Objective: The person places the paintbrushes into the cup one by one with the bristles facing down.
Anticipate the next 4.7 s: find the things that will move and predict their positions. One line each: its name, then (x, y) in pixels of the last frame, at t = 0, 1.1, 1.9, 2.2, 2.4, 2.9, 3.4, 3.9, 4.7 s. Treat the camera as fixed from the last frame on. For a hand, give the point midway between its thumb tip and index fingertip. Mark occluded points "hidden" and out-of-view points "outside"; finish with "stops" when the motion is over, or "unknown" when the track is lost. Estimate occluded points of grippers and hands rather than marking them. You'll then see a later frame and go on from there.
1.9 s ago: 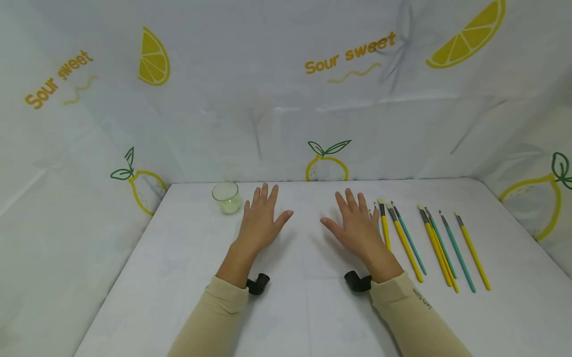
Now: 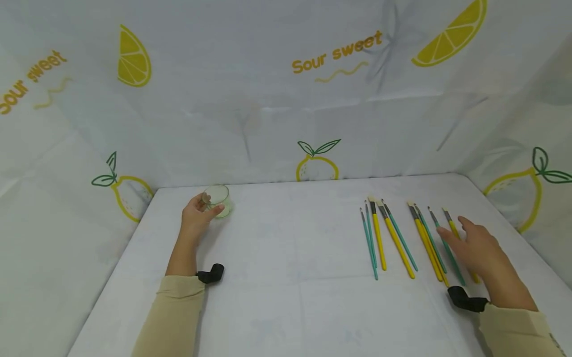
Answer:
small clear glass cup: (217, 201) (263, 219) (269, 223) stops
slim yellow paintbrush: (457, 236) (457, 236) (456, 245) (456, 244) (458, 240) (442, 204) (391, 190) (351, 188) (304, 183)
left hand: (219, 200) (266, 218) stops
right hand: (461, 224) (466, 233) (469, 245) (471, 245) (473, 242) (452, 206) (400, 192) (359, 188) (311, 184)

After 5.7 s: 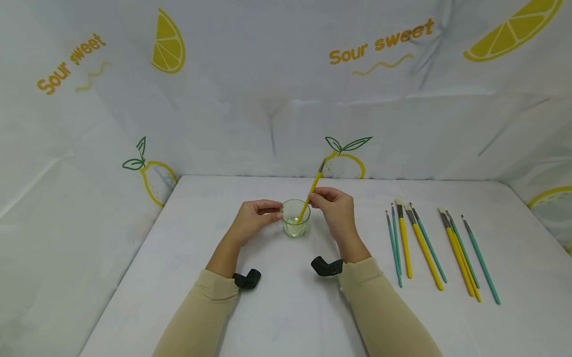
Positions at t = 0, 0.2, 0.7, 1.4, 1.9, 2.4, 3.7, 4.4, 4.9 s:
slim yellow paintbrush: (312, 190) (310, 192) (308, 191) (300, 195) stops
right hand: (318, 193) (316, 194) (314, 195) (311, 197) (312, 198) (324, 194) (485, 214) (492, 242) (488, 249)

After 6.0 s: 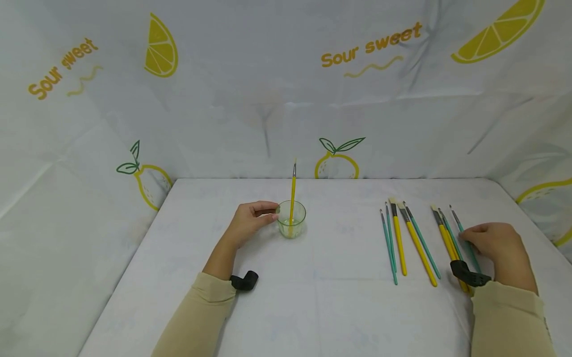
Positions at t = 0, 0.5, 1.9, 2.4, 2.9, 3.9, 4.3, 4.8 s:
teal paintbrush: (468, 246) (462, 232) hidden hidden hidden (304, 192) (303, 193) (299, 192)
right hand: (477, 239) (470, 224) unknown

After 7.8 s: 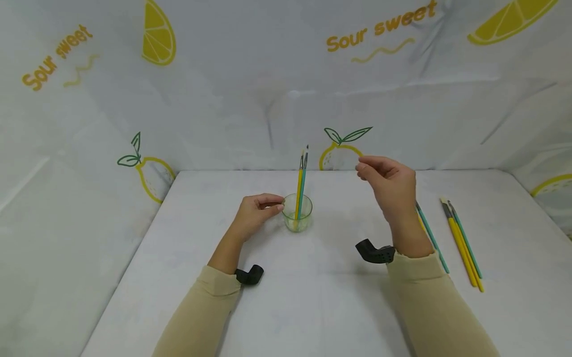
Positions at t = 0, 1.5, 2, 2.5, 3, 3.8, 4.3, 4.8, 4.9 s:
thick yellow flat paintbrush: (426, 238) (426, 238) (426, 238) (426, 238) (425, 237) (428, 220) (426, 208) (418, 198) (417, 195)
right hand: (367, 163) (428, 211) (429, 219) (428, 225) (428, 226) (430, 210) (430, 199) (424, 191) (423, 188)

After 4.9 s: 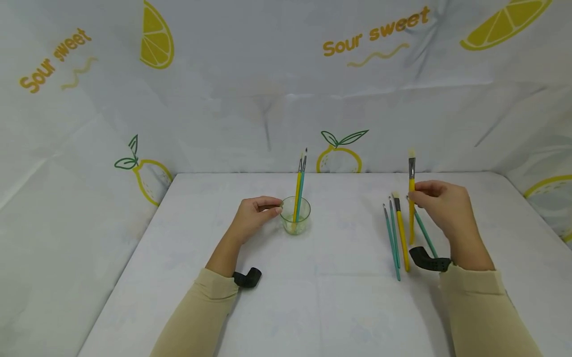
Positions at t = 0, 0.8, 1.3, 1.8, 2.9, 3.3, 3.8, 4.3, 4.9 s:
thick yellow flat paintbrush: (412, 196) (360, 179) (329, 169) (313, 182) (308, 186) (305, 188) stops
right hand: (419, 189) (369, 173) (336, 164) (320, 180) (314, 183) (313, 184) (311, 185) (311, 186) (344, 169)

